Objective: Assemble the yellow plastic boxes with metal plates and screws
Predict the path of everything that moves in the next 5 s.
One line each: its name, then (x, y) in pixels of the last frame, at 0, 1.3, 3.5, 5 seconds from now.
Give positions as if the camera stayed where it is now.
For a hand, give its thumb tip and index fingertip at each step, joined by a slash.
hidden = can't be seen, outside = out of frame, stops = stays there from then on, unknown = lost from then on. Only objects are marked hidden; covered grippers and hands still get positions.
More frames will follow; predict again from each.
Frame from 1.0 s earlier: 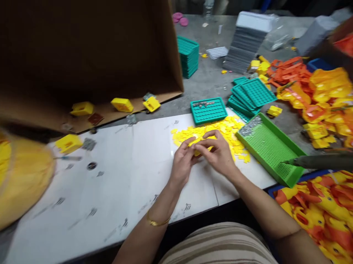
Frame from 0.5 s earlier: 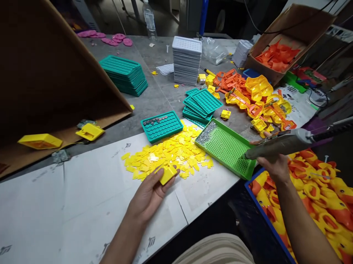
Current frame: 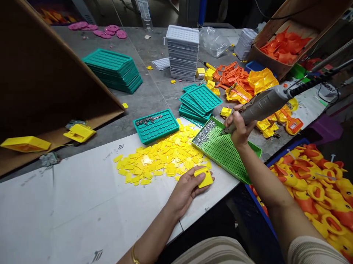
yellow plastic box: (204, 177) (196, 173) hidden hidden
grey electric screwdriver: (260, 107) (250, 163) hidden (231, 176)
yellow plastic box: outside outside outside (108, 251)
small green circuit plate: outside outside outside (118, 228)
left hand: (205, 173)/(205, 168) (198, 170)/(198, 165) outside (93, 241)/(119, 237)
right hand: (235, 112)/(235, 110) (224, 176)/(218, 160) (46, 241)/(53, 232) (148, 209)/(144, 211)

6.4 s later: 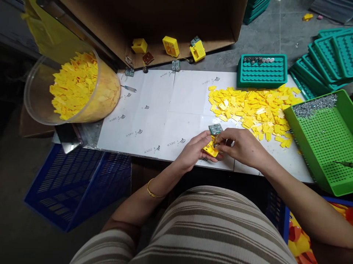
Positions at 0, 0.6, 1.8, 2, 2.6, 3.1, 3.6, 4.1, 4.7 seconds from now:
small green circuit plate: (216, 129) (217, 131) (227, 139) (223, 144) (222, 143) (232, 141) (219, 159) (216, 165) (217, 157)
small round speaker: hidden hidden (216, 154) (213, 149) (213, 143) (221, 150) (219, 147) (219, 151) hidden
left hand: (214, 136)/(220, 134) (221, 149)/(218, 141) (219, 149)/(221, 148) (216, 147)/(218, 145) (209, 137)/(216, 132) (219, 141)/(223, 137) (214, 141)/(220, 137) (213, 153)/(221, 142) (211, 156)/(221, 139)
right hand: (219, 147)/(217, 147) (231, 143)/(225, 135) (224, 145)/(226, 136) (226, 145)/(225, 142) (224, 148)/(221, 141) (238, 140)/(236, 141) (227, 166)/(220, 163) (227, 173)/(216, 169) (225, 161)/(219, 157)

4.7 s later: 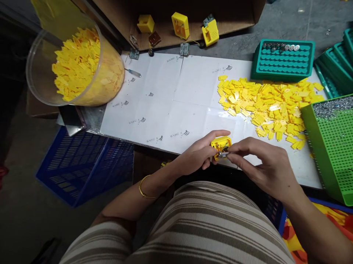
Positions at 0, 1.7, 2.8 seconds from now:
yellow plastic box: (221, 146) (266, 144) (284, 152)
small green circuit plate: (224, 154) (267, 144) (284, 152)
left hand: (216, 151)/(228, 134) (272, 146)/(267, 141) (297, 152)/(282, 147)
right hand: (233, 159)/(227, 154) outside outside

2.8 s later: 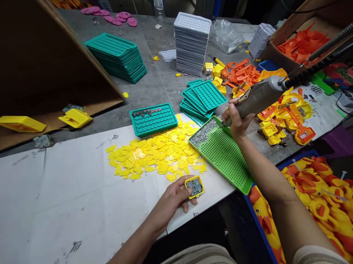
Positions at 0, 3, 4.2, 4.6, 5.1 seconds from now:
grey electric screwdriver: (258, 98) (272, 163) stops
yellow plastic box: (194, 187) (159, 186) (125, 166) (123, 165) (128, 166)
left hand: (196, 186)/(197, 179) (156, 193)/(166, 171) (123, 166)/(128, 156) (124, 168)/(127, 157) (127, 167)/(131, 158)
right hand: (231, 102)/(230, 104) (188, 142)/(186, 132) (130, 151)/(131, 150) (137, 159)/(142, 161) (134, 161)/(131, 161)

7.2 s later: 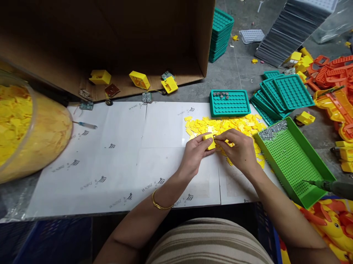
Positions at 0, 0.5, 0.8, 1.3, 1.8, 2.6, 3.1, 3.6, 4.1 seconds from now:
grey electric screwdriver: (336, 188) (336, 188) (336, 188) (336, 188) (336, 188) (336, 188) (336, 188) (336, 188) outside
yellow plastic box: (210, 142) (213, 144) (214, 145) (214, 141) (215, 139) (212, 138) (216, 143) (220, 150) (257, 170)
small flat yellow cover: hidden hidden hidden hidden hidden (225, 142) (219, 140) (222, 145) (257, 166)
left hand: (214, 138)/(215, 134) (219, 142)/(219, 136) (219, 143)/(220, 137) (214, 138)/(217, 133) (217, 141)/(215, 133) (209, 138)/(210, 128) (219, 143)/(219, 136) (219, 143)/(222, 141) (262, 167)/(259, 162)
right hand: (217, 140)/(215, 141) (219, 144)/(220, 145) (222, 145)/(219, 145) (221, 139)/(220, 133) (221, 145)/(220, 138) (227, 144)/(224, 142) (221, 143)/(218, 143) outside outside

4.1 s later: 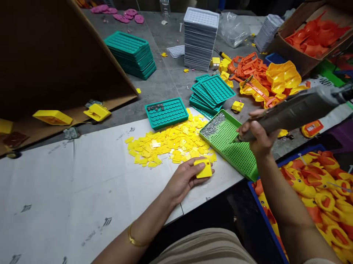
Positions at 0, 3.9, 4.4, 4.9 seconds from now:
yellow plastic box: (52, 117) (52, 117) (51, 124) (55, 148)
small green circuit plate: (71, 133) (71, 133) (71, 133) (90, 149)
left hand: (205, 164)/(206, 160) outside/(25, 183) (40, 134)/(55, 125) (30, 160)/(62, 145)

